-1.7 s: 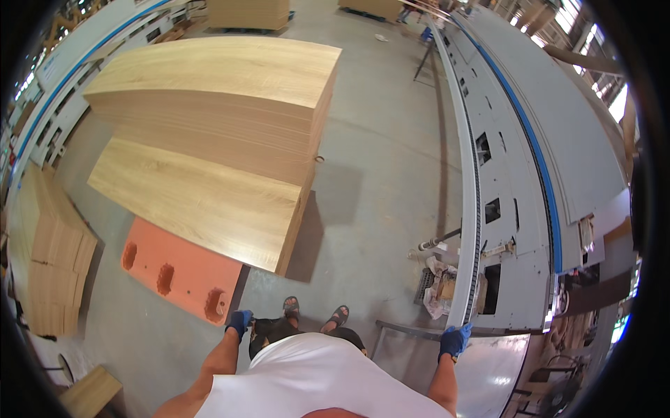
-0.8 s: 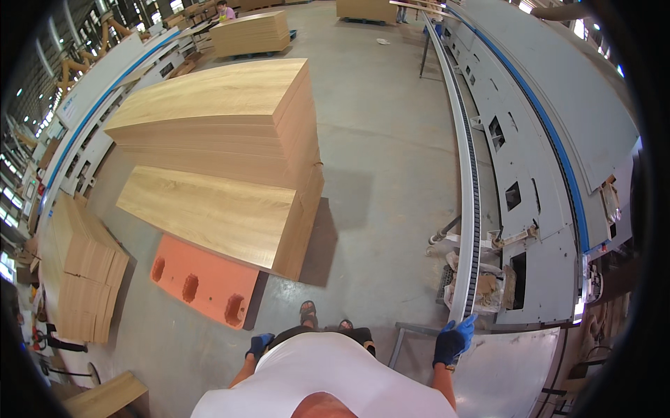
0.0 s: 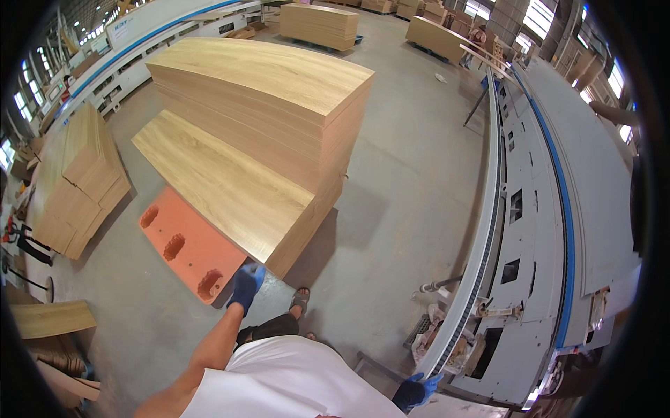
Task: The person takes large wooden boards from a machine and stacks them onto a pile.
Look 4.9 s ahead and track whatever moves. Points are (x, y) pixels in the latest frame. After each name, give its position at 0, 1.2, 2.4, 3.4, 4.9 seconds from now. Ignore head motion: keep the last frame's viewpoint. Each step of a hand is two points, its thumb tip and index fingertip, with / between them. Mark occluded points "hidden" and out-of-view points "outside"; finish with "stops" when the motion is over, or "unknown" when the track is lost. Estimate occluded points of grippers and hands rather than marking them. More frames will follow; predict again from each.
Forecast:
left hand: (259, 268)/(257, 272) (307, 149)/(290, 145) (314, 153)/(289, 152) (268, 311)/(265, 314) unknown
right hand: (425, 375)/(444, 373) (383, 98)/(384, 93) (368, 92)/(362, 91) (383, 290)/(382, 296) (328, 335)/(327, 340)

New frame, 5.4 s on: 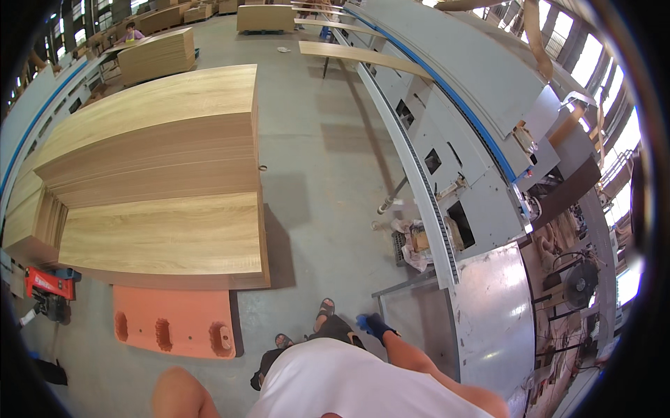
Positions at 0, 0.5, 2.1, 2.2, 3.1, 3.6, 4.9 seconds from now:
blue plastic stool: hidden hidden (332, 408) (339, 414) (287, 324) (274, 317) (274, 317)
long light oak board: (364, 55) (364, 55) (364, 55) (364, 55) (364, 55) (364, 55) (307, 232)
right hand: (359, 321)/(360, 324) (352, 319)/(352, 321) (349, 286)/(347, 289) (351, 291)/(349, 293) (360, 304)/(358, 305) (344, 270)/(337, 268) (463, 265)/(455, 253)

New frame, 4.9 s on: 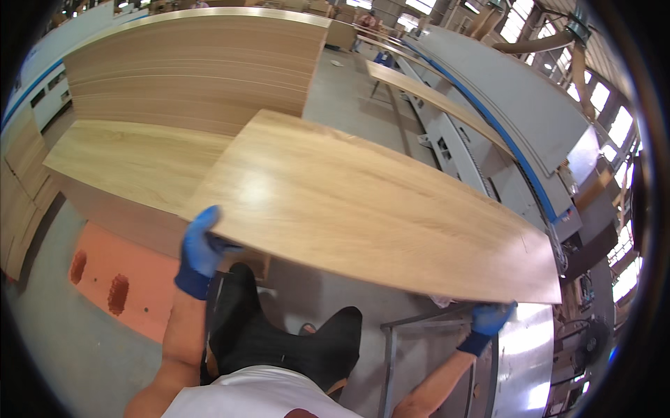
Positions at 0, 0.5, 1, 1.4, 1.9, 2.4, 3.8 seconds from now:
long light oak board: (377, 204) (276, 241) (201, 193) (191, 172) (181, 158) (192, 149) hidden
long light oak board: (434, 99) (434, 99) (434, 99) (434, 99) (434, 99) (434, 99) (235, 204)
left hand: (215, 211)/(226, 204) (90, 229)/(98, 221) (152, 209)/(143, 215) (126, 189)/(118, 201) (103, 183)/(103, 198) (375, 195)/(384, 207) (118, 216)/(124, 215)
right hand: (512, 299)/(504, 287) (470, 309)/(466, 294) (353, 260)/(349, 251) (303, 225)/(306, 225) (262, 215)/(279, 219) (345, 259)/(335, 251) (254, 293)/(243, 292)

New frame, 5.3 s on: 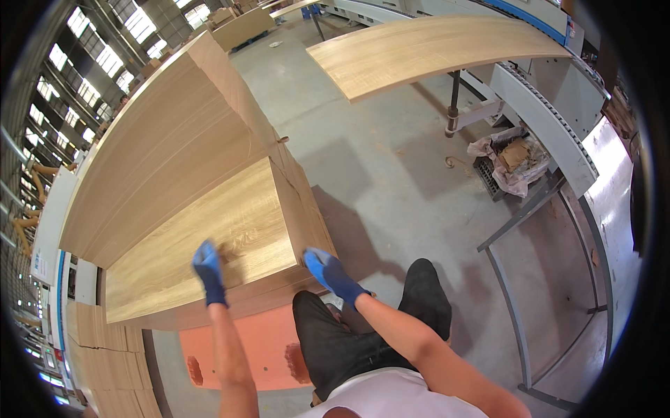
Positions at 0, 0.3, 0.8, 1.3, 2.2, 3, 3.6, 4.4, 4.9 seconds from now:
long light oak board: (440, 50) (440, 50) (495, 124) (325, 279) (246, 242) (204, 244) (200, 243) (191, 259) (191, 259)
long light oak board: (296, 6) (296, 6) (296, 6) (296, 6) (296, 6) (296, 6) (296, 6) (475, 105) (386, 224)
left hand: (209, 243)/(208, 240) (332, 139)/(360, 144) (417, 198)/(437, 196) (188, 324)/(202, 312) (195, 302)/(195, 303) (160, 301)/(172, 309) (195, 254)/(190, 252) (416, 197)/(434, 196) (191, 329)/(195, 313)
right hand: (307, 255)/(310, 259) (368, 278)/(362, 279) (523, 207)/(497, 192) (604, 203)/(591, 187) (359, 277)/(353, 259) (300, 249)/(313, 251) (289, 255)/(306, 236) (467, 242)/(451, 234) (606, 208)/(598, 193)

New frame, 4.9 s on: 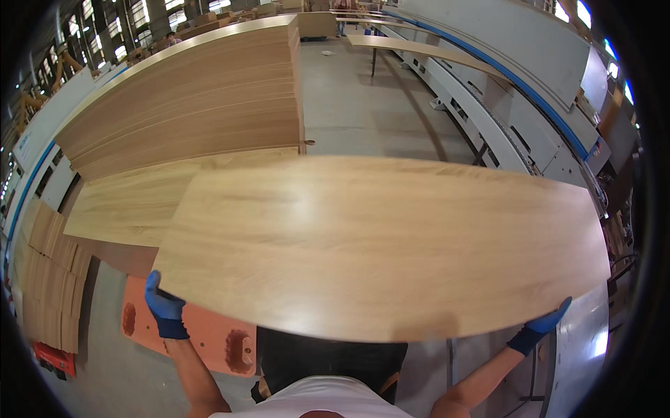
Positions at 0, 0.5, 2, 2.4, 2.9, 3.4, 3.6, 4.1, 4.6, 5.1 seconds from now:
long light oak board: (382, 246) (273, 230) (200, 198) (194, 198) (194, 198) (194, 198) (194, 198) hidden hidden hidden
long light oak board: (429, 50) (429, 50) (429, 50) (429, 50) (492, 177) (453, 194) (387, 217) (284, 247) (212, 214) (200, 206)
left hand: (154, 273)/(164, 259) (118, 272)/(123, 267) (144, 234)/(145, 244) (244, 215)/(239, 207) (426, 197)/(441, 208) (316, 245)/(338, 250) (180, 252)/(194, 242) (112, 278)/(118, 269) (157, 248)/(153, 249) (134, 234)/(135, 247)
right hand: (567, 298)/(563, 285) (340, 293)/(327, 286) (285, 231)/(303, 224) (300, 327)/(298, 329) (371, 298)/(363, 294) (518, 294)/(506, 274) (562, 294)/(550, 274) (438, 296)/(427, 277) (377, 254)/(378, 241) (314, 228)/(319, 225)

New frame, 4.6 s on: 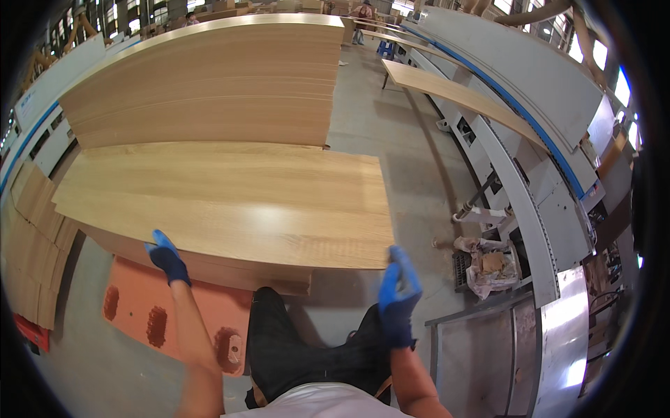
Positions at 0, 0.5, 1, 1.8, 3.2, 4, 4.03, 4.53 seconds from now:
long light oak board: (230, 204) (211, 193) (197, 184) (187, 166) (187, 166) hidden hidden hidden
long light oak board: (461, 96) (461, 96) (461, 96) (522, 202) (294, 247) (203, 181) (205, 181) (204, 173)
left hand: (156, 231)/(151, 231) (131, 213)/(129, 226) (120, 214)/(116, 224) (449, 221)/(457, 232) (101, 262)/(107, 254) (133, 207)/(126, 219) (133, 207)/(127, 218) (116, 202)/(120, 218)
right hand: (394, 263)/(395, 251) (329, 231)/(332, 229) (299, 228)/(318, 226) (391, 282)/(380, 280) (452, 301)/(438, 284) (323, 223)/(325, 220) (322, 222)/(324, 220) (290, 213)/(300, 222)

